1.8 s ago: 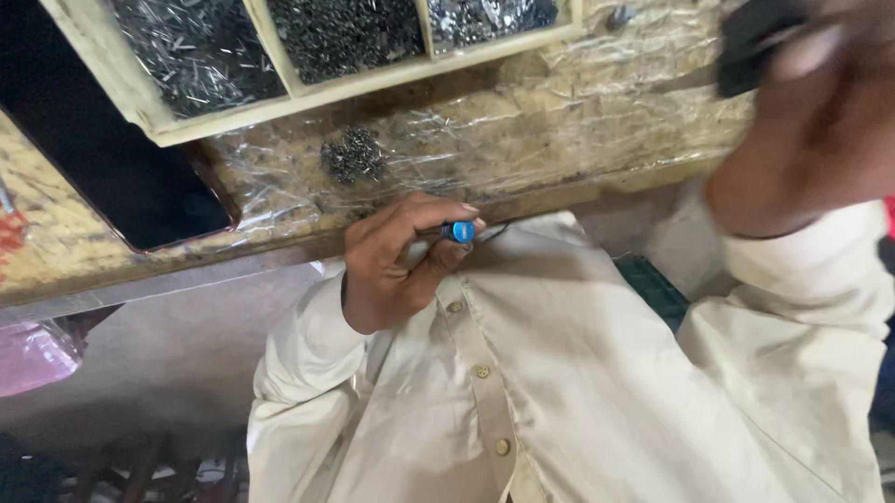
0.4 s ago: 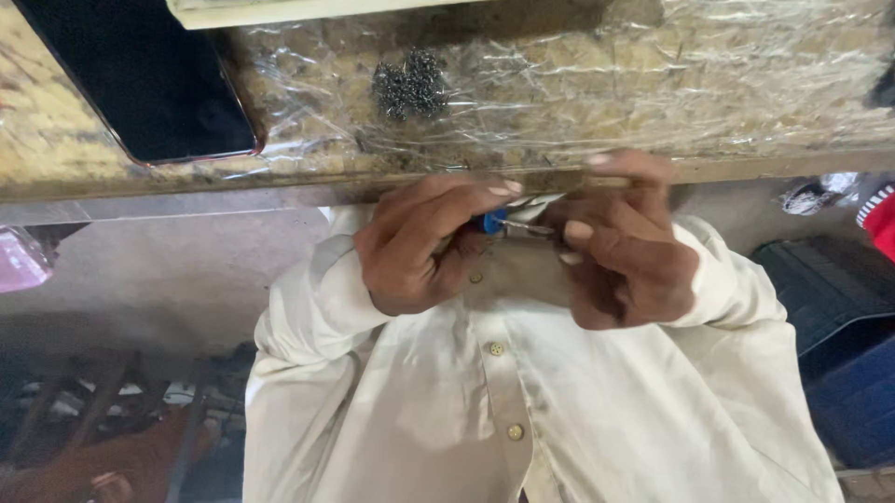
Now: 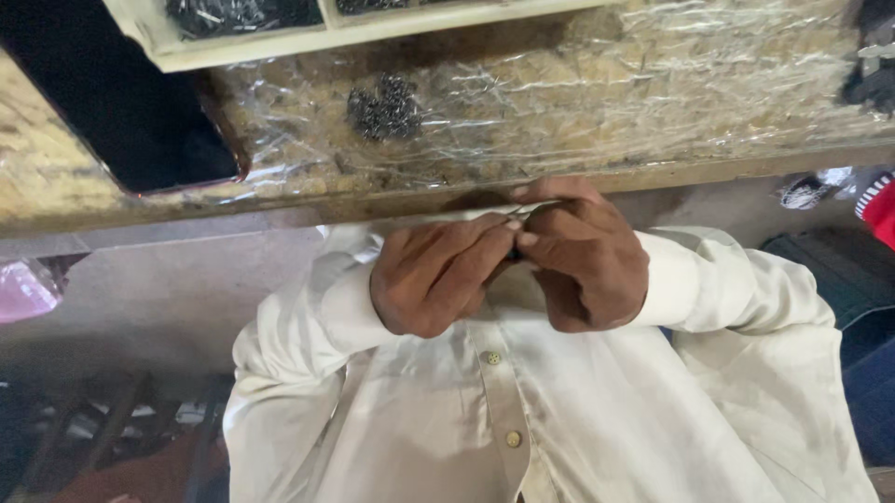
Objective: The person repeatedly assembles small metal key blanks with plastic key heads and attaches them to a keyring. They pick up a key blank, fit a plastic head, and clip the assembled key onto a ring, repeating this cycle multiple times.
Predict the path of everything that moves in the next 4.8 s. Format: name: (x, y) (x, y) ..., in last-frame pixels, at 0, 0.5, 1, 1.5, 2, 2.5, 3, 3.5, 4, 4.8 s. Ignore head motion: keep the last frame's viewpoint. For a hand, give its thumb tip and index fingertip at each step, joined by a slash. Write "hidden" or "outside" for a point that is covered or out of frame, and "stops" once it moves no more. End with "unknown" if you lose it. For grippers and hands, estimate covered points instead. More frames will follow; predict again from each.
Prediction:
key with black plastic head: (520, 243) hidden hidden hidden hidden outside stops
small flat metal piece: hidden hidden hidden hidden (458, 261) (491, 271) (517, 278) (475, 256) (466, 223) (507, 233)
left hand: (489, 247)/(501, 212) (503, 243)/(474, 172) (503, 242)/(473, 187) (504, 243)/(473, 188) (467, 271)/(470, 259) (472, 189)/(486, 160) (493, 298)/(506, 281) (462, 273)/(452, 259) (459, 232)/(454, 217) (496, 243)/(493, 235)
right hand: (546, 247)/(532, 233) outside unknown

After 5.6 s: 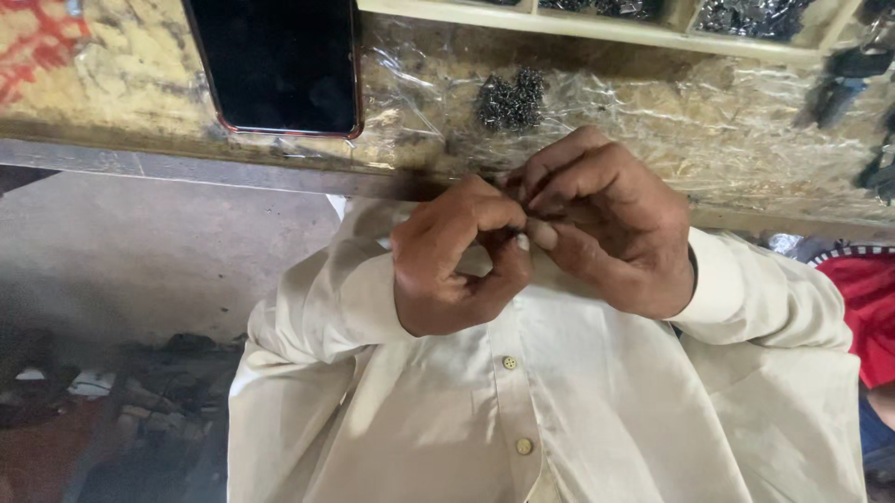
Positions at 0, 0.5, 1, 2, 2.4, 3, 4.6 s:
lock cylinder with blue cap: (835, 101) (835, 101) (835, 101) (835, 101) (835, 101) (835, 101) (649, 46)
small flat metal piece: (522, 228) (504, 188) (517, 197) (476, 244) (545, 242) (559, 256) (535, 221)
left hand: (517, 233)/(515, 220) (494, 190)/(498, 187) (507, 199)/(514, 189) (487, 232)/(495, 223) (540, 245)/(533, 242) (559, 254)/(557, 252) (524, 229)/(531, 216)

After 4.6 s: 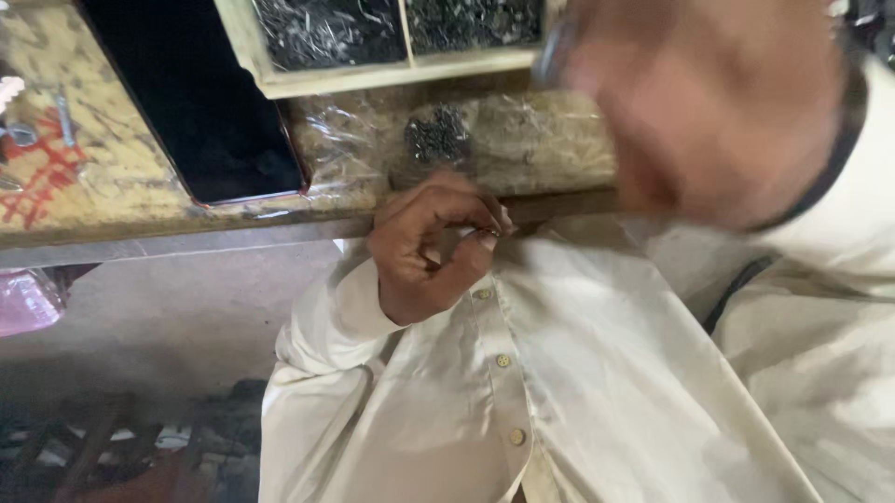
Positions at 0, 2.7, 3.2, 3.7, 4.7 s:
lock cylinder with blue cap: (555, 56) (737, 71) stops
lock cylinder with blue cap: hidden hidden hidden (656, 23) (501, 250)
left hand: (483, 241)/(485, 229) (512, 232)/(507, 229) (513, 235)/(515, 223) (500, 234)/(508, 220) (480, 256)/(493, 221)

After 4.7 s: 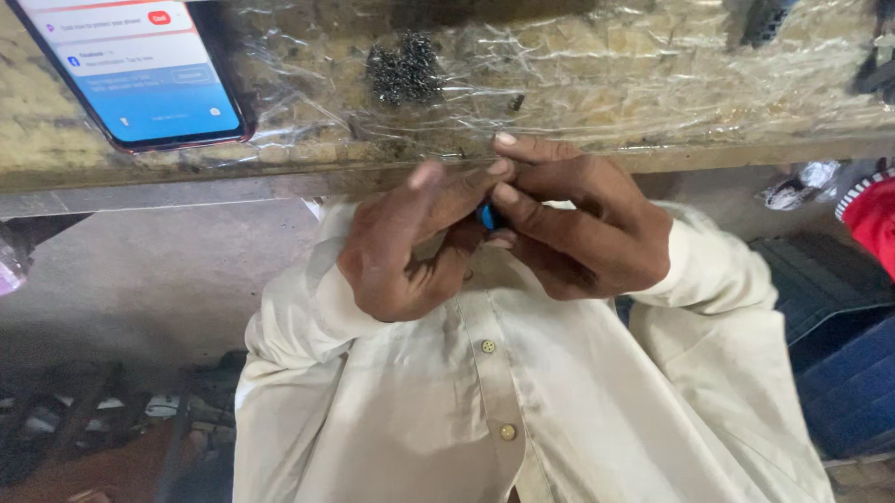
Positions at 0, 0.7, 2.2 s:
lock cylinder with blue cap: (488, 215) (503, 249) hidden
left hand: (465, 223)/(480, 181) (499, 255)/(510, 221) (489, 216)/(437, 111)
right hand: (493, 228)/(503, 205) (712, 13)/outside outside

